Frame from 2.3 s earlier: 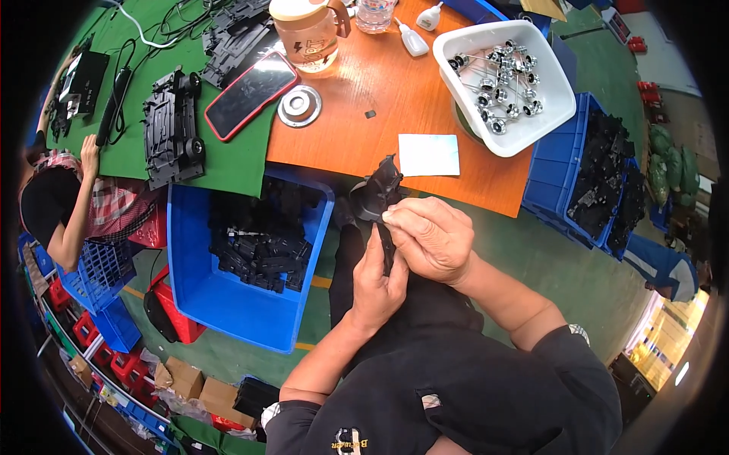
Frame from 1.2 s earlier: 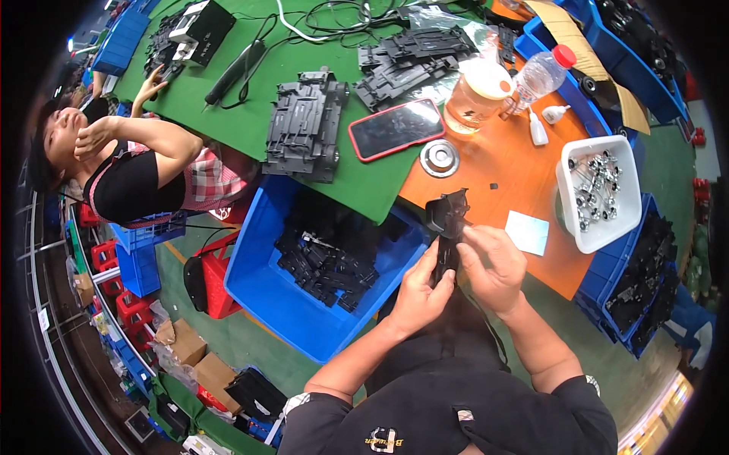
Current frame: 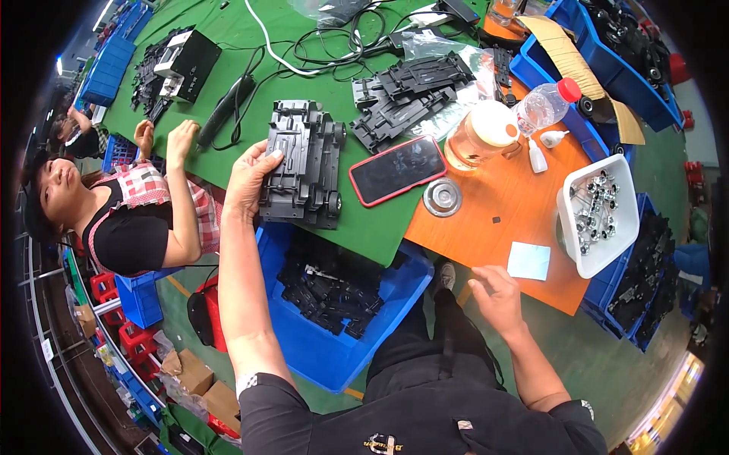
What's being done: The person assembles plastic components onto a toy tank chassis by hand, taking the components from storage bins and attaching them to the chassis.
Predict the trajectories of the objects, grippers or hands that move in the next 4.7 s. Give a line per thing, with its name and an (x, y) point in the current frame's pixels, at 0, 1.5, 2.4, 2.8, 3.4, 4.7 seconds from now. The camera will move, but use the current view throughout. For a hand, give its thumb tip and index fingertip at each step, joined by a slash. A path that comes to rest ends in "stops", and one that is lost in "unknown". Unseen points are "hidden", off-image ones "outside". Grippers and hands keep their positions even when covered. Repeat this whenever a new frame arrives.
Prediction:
black plastic toy chassis: (425, 76) (423, 78) (430, 298) (455, 307) (477, 297) (426, 335)
left hand: (279, 154)/(279, 140) (368, 78)/(338, 78) (342, 301)/(339, 283) (397, 312)/(400, 302) (442, 324)/(452, 326) (420, 330)/(410, 318)
right hand: (474, 282)/(477, 269) (481, 302)/(485, 291) (497, 289)/(475, 286) (515, 301)/(495, 297) (530, 309)/(514, 299) (492, 218)/(497, 212)

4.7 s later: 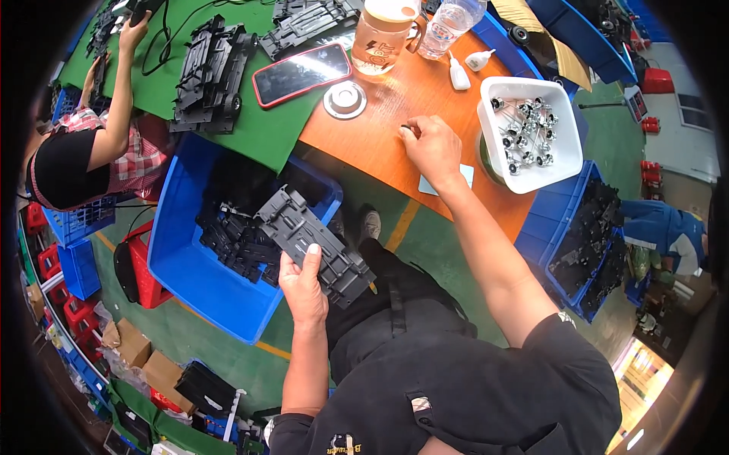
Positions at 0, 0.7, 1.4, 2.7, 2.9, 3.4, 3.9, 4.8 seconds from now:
black plastic toy chassis: (314, 246) (336, 240) (424, 239) (442, 238) (442, 239) (443, 239) (411, 234) (425, 244)
small black plastic piece: (404, 127) (423, 150) (465, 182) (449, 177) (450, 176) (458, 175) (464, 231) (458, 184)
left hand: (314, 246)/(304, 234) (337, 242)/(329, 229) (415, 262)/(415, 246) (411, 253)/(426, 240) (410, 253)/(426, 240) (409, 255)/(426, 242) (409, 261)/(407, 245) (398, 258)/(418, 246)
right hand: (405, 131)/(411, 126) (431, 148)/(425, 146) (468, 184)/(466, 181) (455, 180)/(455, 176) (456, 178)/(455, 175) (466, 181)/(466, 176) (465, 241)/(470, 235) (461, 186)/(460, 182)

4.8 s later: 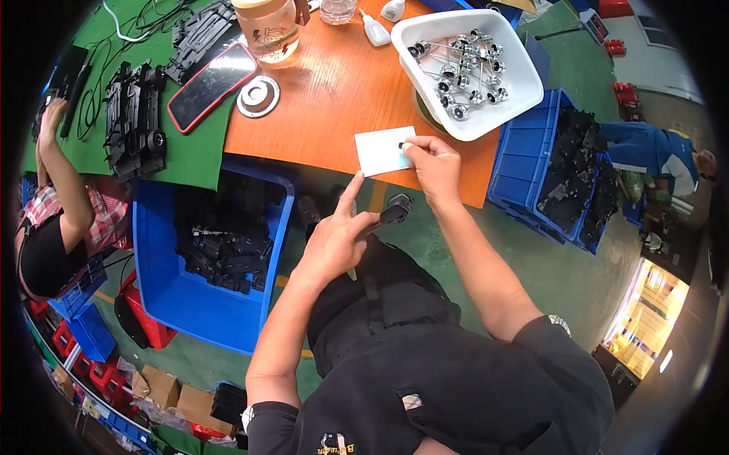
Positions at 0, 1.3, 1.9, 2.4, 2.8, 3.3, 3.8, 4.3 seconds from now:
black plastic toy chassis: (382, 218) (378, 214) (380, 206) (375, 208) (372, 215) (372, 210) (372, 203) (372, 202)
small black plastic piece: (402, 146) (394, 147) (421, 174) (403, 206) (398, 210) (381, 208) (371, 210) (372, 209)
left hand: (357, 240)/(374, 223) (346, 230)/(365, 219) (359, 232)/(370, 209) (388, 233)/(385, 202) (393, 234)/(381, 201) (395, 235)/(386, 206) (397, 237)/(387, 210) (391, 233)/(382, 213)
right hand: (408, 146)/(407, 142) (399, 148)/(400, 146) (425, 184)/(432, 178) (409, 218)/(411, 211) (404, 220)/(408, 215) (393, 222)/(391, 211) (386, 222)/(383, 211) (385, 219)/(383, 208)

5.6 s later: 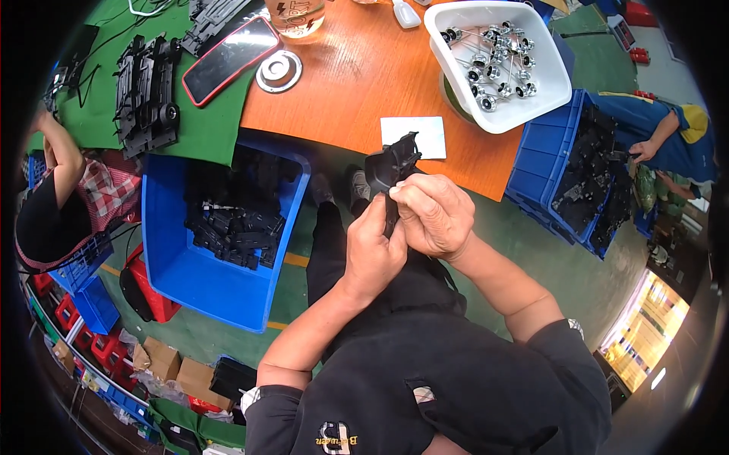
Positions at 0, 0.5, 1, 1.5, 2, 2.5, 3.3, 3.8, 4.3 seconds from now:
black plastic toy chassis: (390, 188) (390, 188) (383, 190) (380, 214) (272, 189) (111, 132) (124, 87) stops
black plastic toy chassis: (219, 23) (219, 23) (219, 23) (219, 23) (219, 23) (219, 23) (219, 23) (219, 23) outside
left hand: (405, 216)/(400, 196) (406, 215)/(401, 196) (409, 218)/(401, 186) (393, 215)/(384, 188) (292, 193)/(279, 156) (117, 126)/(109, 118) (123, 77)/(129, 73) (126, 56)/(109, 54) (237, 27)/outside
right hand: (397, 196)/(401, 188) (397, 194)/(401, 186) (397, 190)/(404, 178) (427, 172)/(426, 157) (415, 177)/(410, 168) (390, 175)/(386, 166) (372, 170)/(372, 163) (368, 166)/(367, 162) (372, 180)/(372, 173)

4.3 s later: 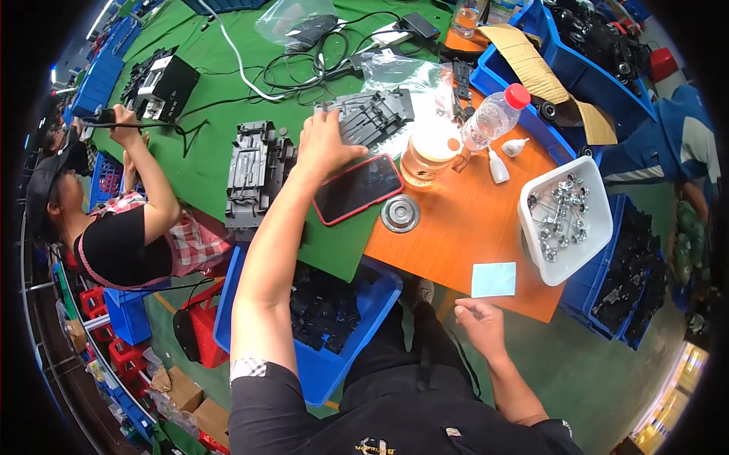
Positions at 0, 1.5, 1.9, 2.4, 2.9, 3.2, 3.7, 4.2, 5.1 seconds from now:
black plastic toy chassis: (370, 123) (426, 318) (418, 325) (351, 333) (343, 330) (332, 324) (335, 327) (331, 329) (331, 343)
black plastic toy chassis: (353, 105) (353, 105) (353, 105) (353, 105) (353, 105) (353, 105) (353, 105) (361, 104) (342, 4)
left hand: (360, 152)/(333, 110) (409, 338)/(392, 304) (421, 322)/(416, 308) (354, 332)/(346, 317) (343, 329)/(336, 315) (332, 322)/(326, 308) (335, 324)/(323, 313) (329, 327)/(318, 318) (328, 341)/(321, 334)
right hand: (460, 309)/(459, 303) (470, 329)/(454, 312) (457, 339)/(443, 324) (440, 320)/(432, 310) (400, 312)/(395, 308) (393, 311)/(390, 309) (450, 308)/(444, 302) (391, 104)/(390, 85) (366, 26)/(394, 14)

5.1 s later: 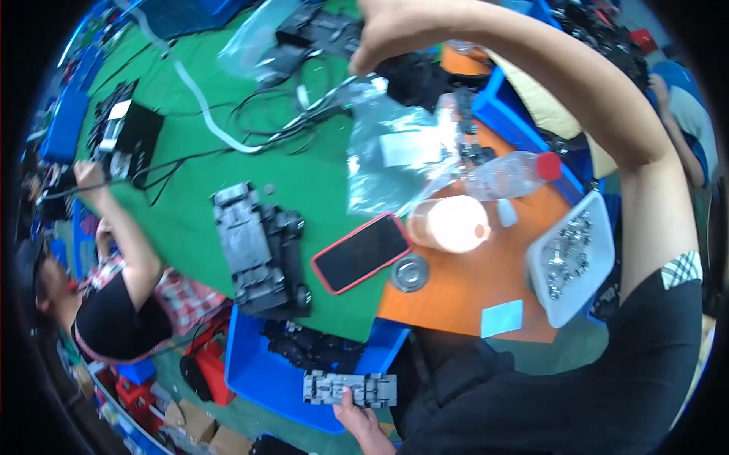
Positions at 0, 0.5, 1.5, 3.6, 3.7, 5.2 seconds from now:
black plastic toy chassis: (350, 389) (347, 389) (365, 379) (363, 421) (364, 420) (366, 406)
black plastic toy chassis: (330, 32) (372, 87) (356, 149) hidden hidden (340, 163)
left hand: (347, 389)/(338, 381) (343, 389)/(333, 381) (365, 376)/(356, 372) (355, 416)/(351, 413) (357, 417)/(352, 414) (357, 401)/(348, 398)
right hand: (369, 70)/(401, 47) (395, 113)/(405, 90) (374, 177)/(373, 133) (155, 100)/(140, 77) (154, 100)/(139, 78) (196, 96)/(206, 99)

